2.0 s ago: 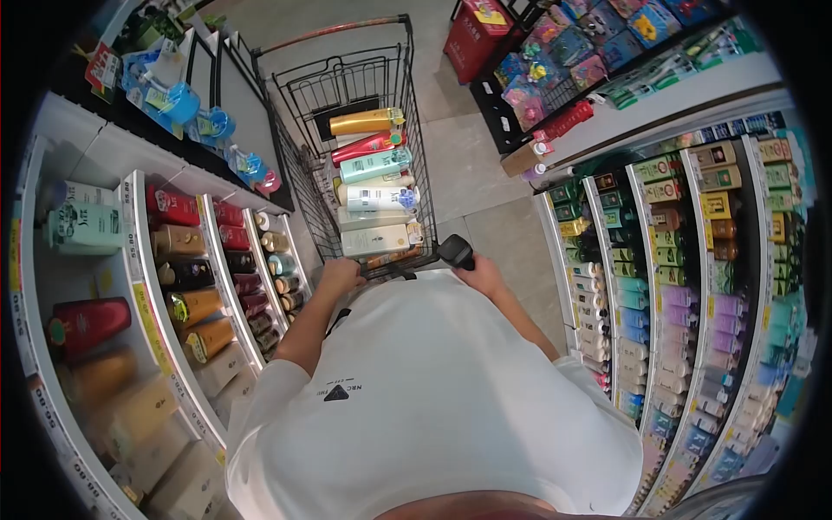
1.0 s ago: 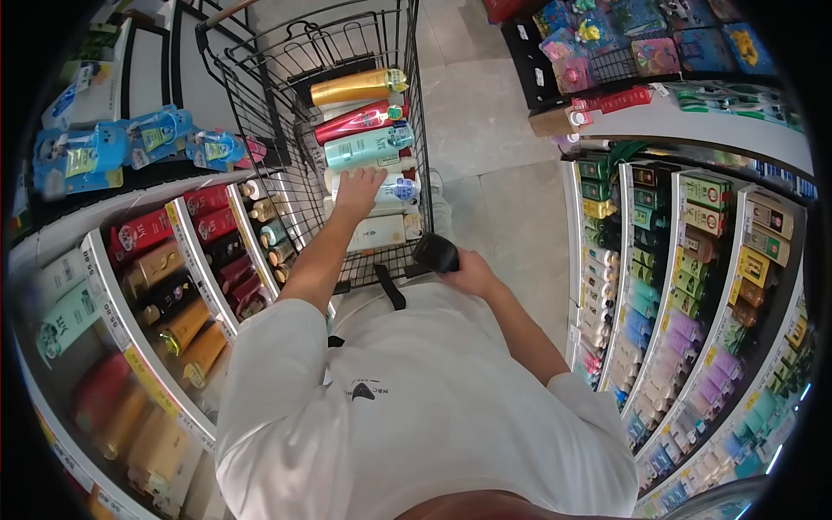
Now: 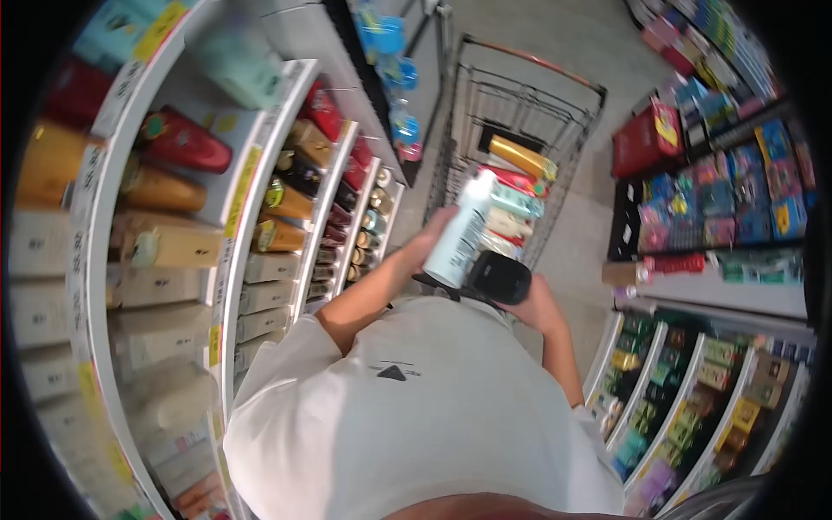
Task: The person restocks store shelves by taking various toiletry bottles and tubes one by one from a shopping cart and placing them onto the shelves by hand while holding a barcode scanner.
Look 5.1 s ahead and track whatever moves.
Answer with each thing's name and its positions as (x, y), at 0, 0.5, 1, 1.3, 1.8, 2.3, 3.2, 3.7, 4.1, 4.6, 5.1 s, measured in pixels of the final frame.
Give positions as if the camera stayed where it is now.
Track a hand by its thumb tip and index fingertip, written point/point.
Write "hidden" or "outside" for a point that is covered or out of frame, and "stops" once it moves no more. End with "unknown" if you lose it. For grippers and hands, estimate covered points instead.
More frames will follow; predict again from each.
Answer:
black barcode scanner: (499, 277) (578, 295) (566, 298) (563, 292) (549, 292) (546, 291) (540, 298) (538, 310) (542, 325) (562, 313) (559, 291)
white pump bottle with blue sticker: (462, 231) (332, 102) (315, 29) (310, 2) (290, 9) (282, 29) (271, 40) stops
left hand: (454, 206)/(477, 223) (376, 118)/(324, 83) outside outside (303, 5)/outside (288, 12)/outside (260, 2)/(243, 4) (312, 19)/outside (495, 205)/(502, 189) (508, 211)/(512, 188) (500, 182)/(534, 208)
right hand: (493, 295)/(499, 274) (561, 304)/(565, 303) (552, 306)/(556, 308) (552, 299)/(554, 301) (539, 302)/(542, 304) (536, 301)/(541, 304) (532, 310)/(537, 313) (529, 320)/(533, 318) (536, 334)/(543, 335) (556, 324)/(563, 323) (554, 309)/(558, 292)

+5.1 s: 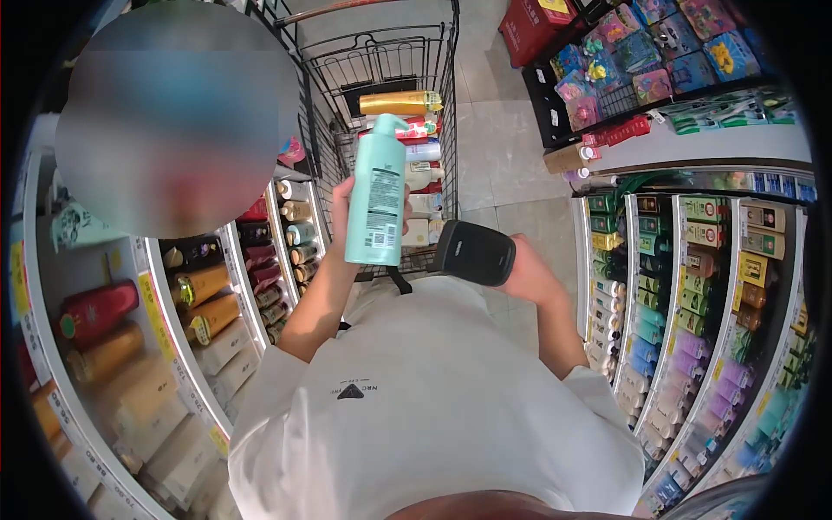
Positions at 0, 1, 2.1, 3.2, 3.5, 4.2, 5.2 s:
black barcode scanner: (474, 253) (430, 275) (431, 261) (487, 227) (495, 220) (466, 209) (482, 205)
mint green pump bottle: (377, 192) (83, 299) (95, 259) (97, 266) stops
red pump bottle: (413, 129) (413, 129) (413, 129) (398, 132) (402, 140) (384, 196) (436, 190)
left hand: (349, 174)/(401, 179) (88, 276)/(77, 318) (117, 248)/(110, 269) (398, 158)/(398, 134) (398, 137)/(401, 122) (391, 205)/(365, 186) (432, 207)/(387, 182)
right hand: (477, 277)/(473, 256) (425, 302)/(423, 278) (435, 285)/(434, 269) (489, 240)/(493, 231) (495, 233)/(500, 227) (464, 227)/(467, 223) (441, 239)/(451, 202)

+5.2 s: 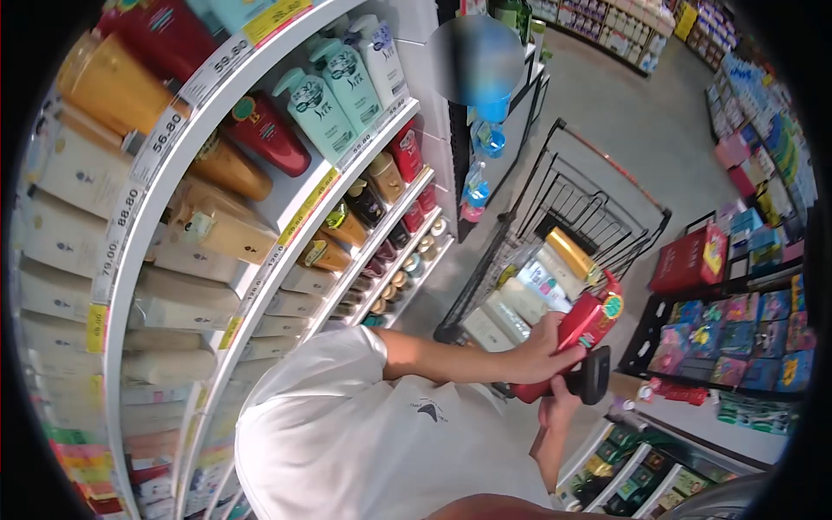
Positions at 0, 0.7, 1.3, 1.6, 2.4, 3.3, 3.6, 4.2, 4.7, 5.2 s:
black barcode scanner: (591, 376) hidden hidden hidden (530, 400) (581, 379) (566, 391) (563, 394) (559, 393) (556, 387)
red pump bottle: (568, 342) (639, 382) (642, 388) (630, 387) (451, 289) (359, 238) (257, 180) (283, 142) stops
left hand: (577, 354)/(560, 314) (357, 139)/(311, 131) (343, 137)/(304, 132) (419, 178)/(395, 159) (449, 245)/(497, 256) (321, 222)/(361, 198) (294, 183)/(252, 171) (299, 136)/(263, 143) (315, 150)/(280, 154) (317, 155)/(273, 158)
right hand: (553, 376)/(573, 358) (630, 413)/(626, 376) (631, 422)/(632, 380) (615, 419)/(619, 389) (512, 422)/(520, 390) (543, 394)/(552, 381) (540, 401)/(549, 393) (537, 402)/(547, 395) (534, 401)/(541, 394) (536, 396)/(542, 390)

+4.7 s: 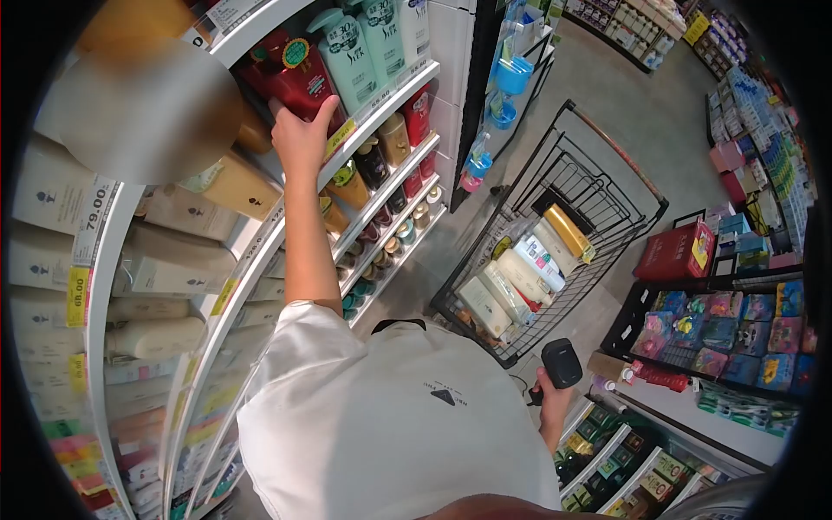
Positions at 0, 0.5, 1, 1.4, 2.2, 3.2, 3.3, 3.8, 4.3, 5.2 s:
black barcode scanner: (562, 364) (557, 358) (565, 366) (577, 383) (591, 385) (576, 387) (575, 386) (584, 383) (569, 379) (552, 373)
gold pump bottle: (568, 233) (568, 233) (568, 233) (570, 234) (569, 276) (336, 212) (299, 183) (256, 123) (262, 126) (262, 126)
left hand: (337, 98)/(295, 101) (338, 103)/(287, 105) (543, 262)/(548, 252) (564, 239)/(578, 230) (569, 257)/(582, 282) (403, 256)/(299, 213) (374, 212)/(260, 204) (307, 125)/(226, 148) (300, 128)/(227, 153) (299, 128)/(229, 146)
right hand: (537, 371)/(544, 364) (538, 366)/(543, 361) (552, 373)/(554, 373) (567, 386)/(568, 388) (584, 399)/(591, 384) (556, 403)/(565, 390) (554, 404)/(564, 388) (567, 396)/(574, 386) (551, 395)/(557, 386) (536, 390)/(540, 382)

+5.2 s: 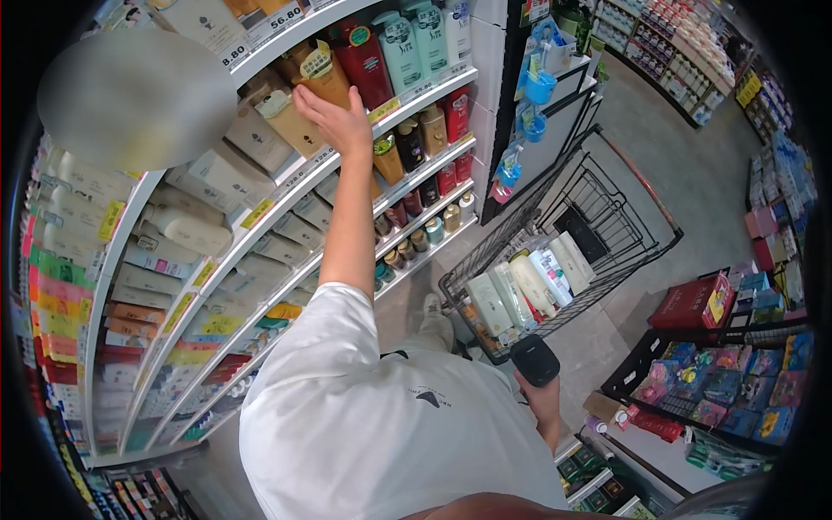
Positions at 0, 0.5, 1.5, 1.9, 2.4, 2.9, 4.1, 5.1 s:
black barcode scanner: (534, 360) (527, 355) (518, 351) (516, 349) (512, 349) (511, 351) (504, 350) (506, 344)
left hand: (354, 88)/(301, 87) (333, 84)/(302, 74) (339, 70)/(292, 75) (337, 72)/(293, 85) (336, 70)/(293, 77) (327, 78)/(290, 82) (313, 138)/(271, 138) (320, 139)/(290, 135)
right hand: (515, 373)/(521, 367) (509, 370)/(513, 365) (502, 365)/(508, 360) (502, 364)/(507, 357) (498, 364)/(503, 358) (498, 366)/(503, 360) (492, 365)/(497, 361) (496, 357)/(500, 353)

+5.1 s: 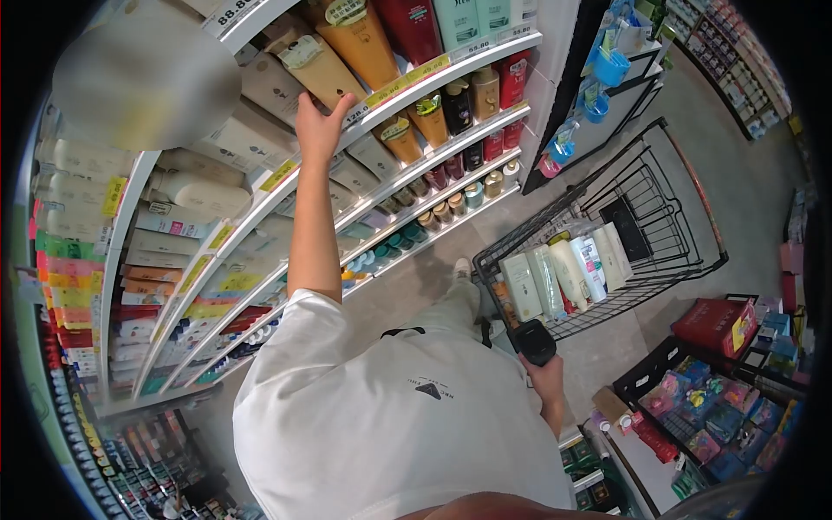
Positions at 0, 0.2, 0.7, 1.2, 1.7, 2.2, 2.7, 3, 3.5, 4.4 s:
black barcode scanner: (534, 342) (539, 342) (532, 381) (521, 388) (529, 402) (561, 404) (564, 376) (551, 371) (551, 369) (551, 361)
cream rectangular pump bottle: (521, 287) (521, 287) (521, 287) (528, 294) (524, 293) (551, 304) (486, 273) (290, 161) (248, 113) (271, 94)
left hand: (353, 96)/(318, 90) (342, 108)/(308, 106) (551, 275)/(567, 267) (517, 301)/(539, 297) (512, 300)/(540, 297) (561, 273)/(574, 298) (467, 264)/(491, 232) (317, 184)/(242, 183) (295, 106)/(225, 149) (306, 90)/(244, 120)
right hand: (521, 355)/(526, 350) (527, 353)/(534, 343) (521, 388)/(529, 384) (512, 394)/(520, 391) (517, 408)/(526, 404) (547, 414)/(559, 402) (541, 388)/(559, 372) (529, 385)/(538, 372) (531, 381)/(540, 372) (532, 372)/(537, 368)

